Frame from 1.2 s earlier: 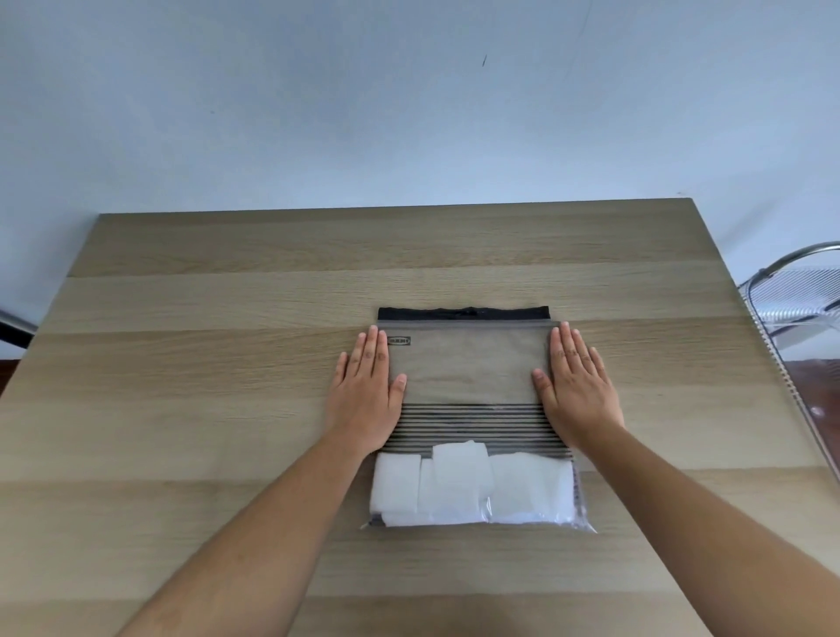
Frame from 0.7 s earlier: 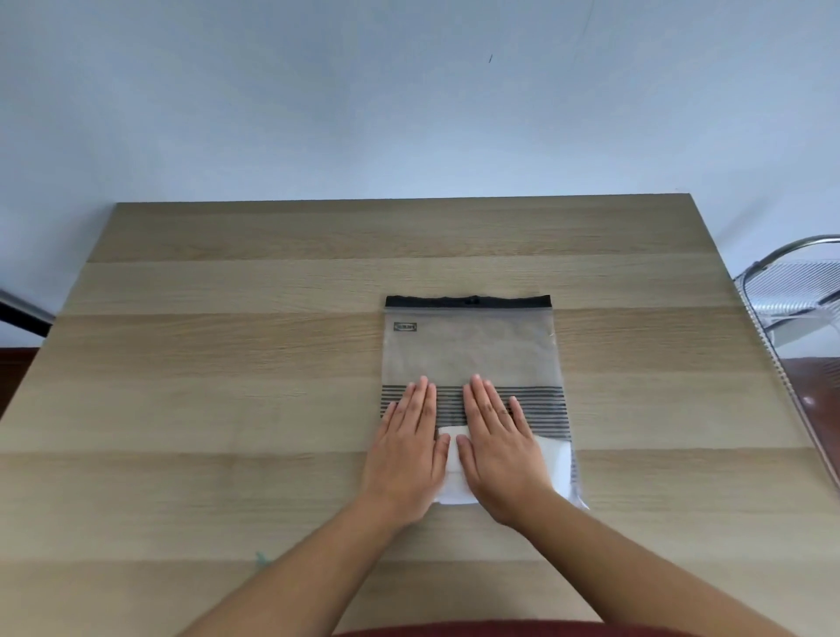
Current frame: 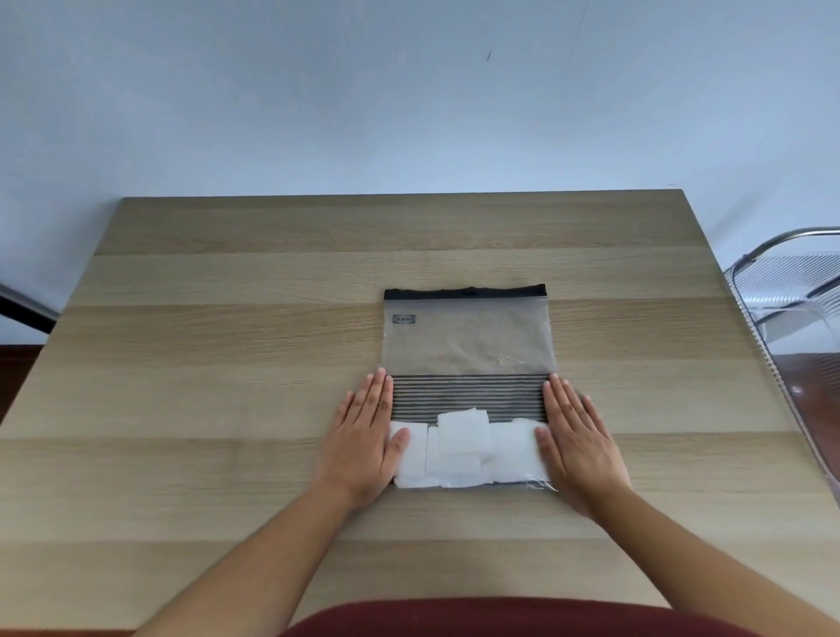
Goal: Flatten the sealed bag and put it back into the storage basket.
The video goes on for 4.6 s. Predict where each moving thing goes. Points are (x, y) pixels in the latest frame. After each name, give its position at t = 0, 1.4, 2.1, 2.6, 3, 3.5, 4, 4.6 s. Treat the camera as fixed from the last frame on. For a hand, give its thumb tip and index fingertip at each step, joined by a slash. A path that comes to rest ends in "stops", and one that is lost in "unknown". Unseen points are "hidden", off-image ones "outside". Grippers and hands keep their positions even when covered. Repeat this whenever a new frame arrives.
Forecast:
left hand: (403, 426)/(385, 374) (403, 357)/(384, 316) (445, 340)/(432, 299) (406, 337)/(385, 298) (458, 421)/(444, 373) (425, 417)/(413, 364) (399, 371)/(390, 364) (407, 395)/(412, 327)
right hand: (543, 423)/(552, 377) (537, 355)/(552, 318) (466, 335)/(471, 297) (537, 332)/(554, 300) (466, 416)/(475, 372) (549, 415)/(548, 369) (552, 385)/(565, 391) (544, 396)/(563, 378)

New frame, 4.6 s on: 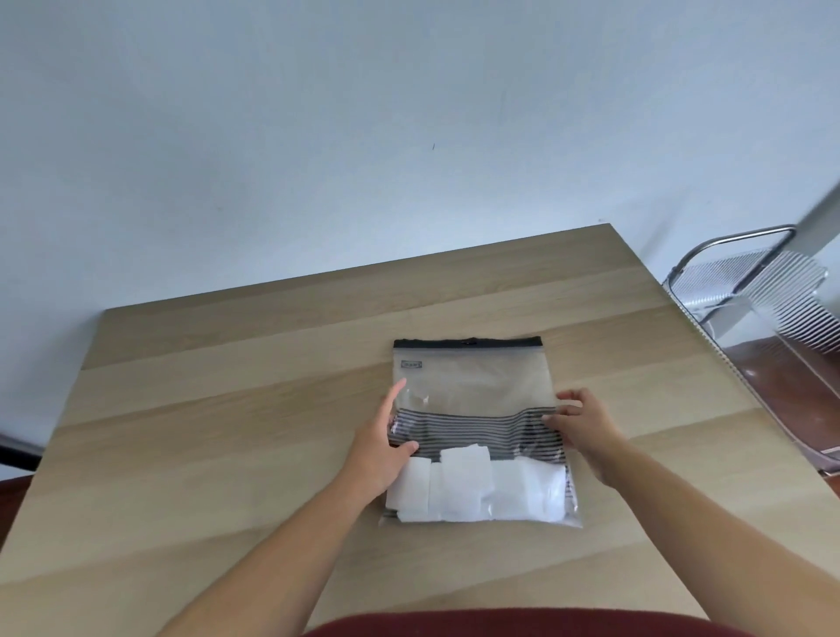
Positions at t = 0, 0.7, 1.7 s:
clear zip bag with black stripes containing white pads: (476, 424) (589, 367) (807, 366)
left hand: (417, 444)/(410, 379) (526, 396)/(510, 329) (798, 388)/(728, 350)
right hand: (541, 419)/(554, 400) (659, 383)/(643, 323) outside/(830, 327)

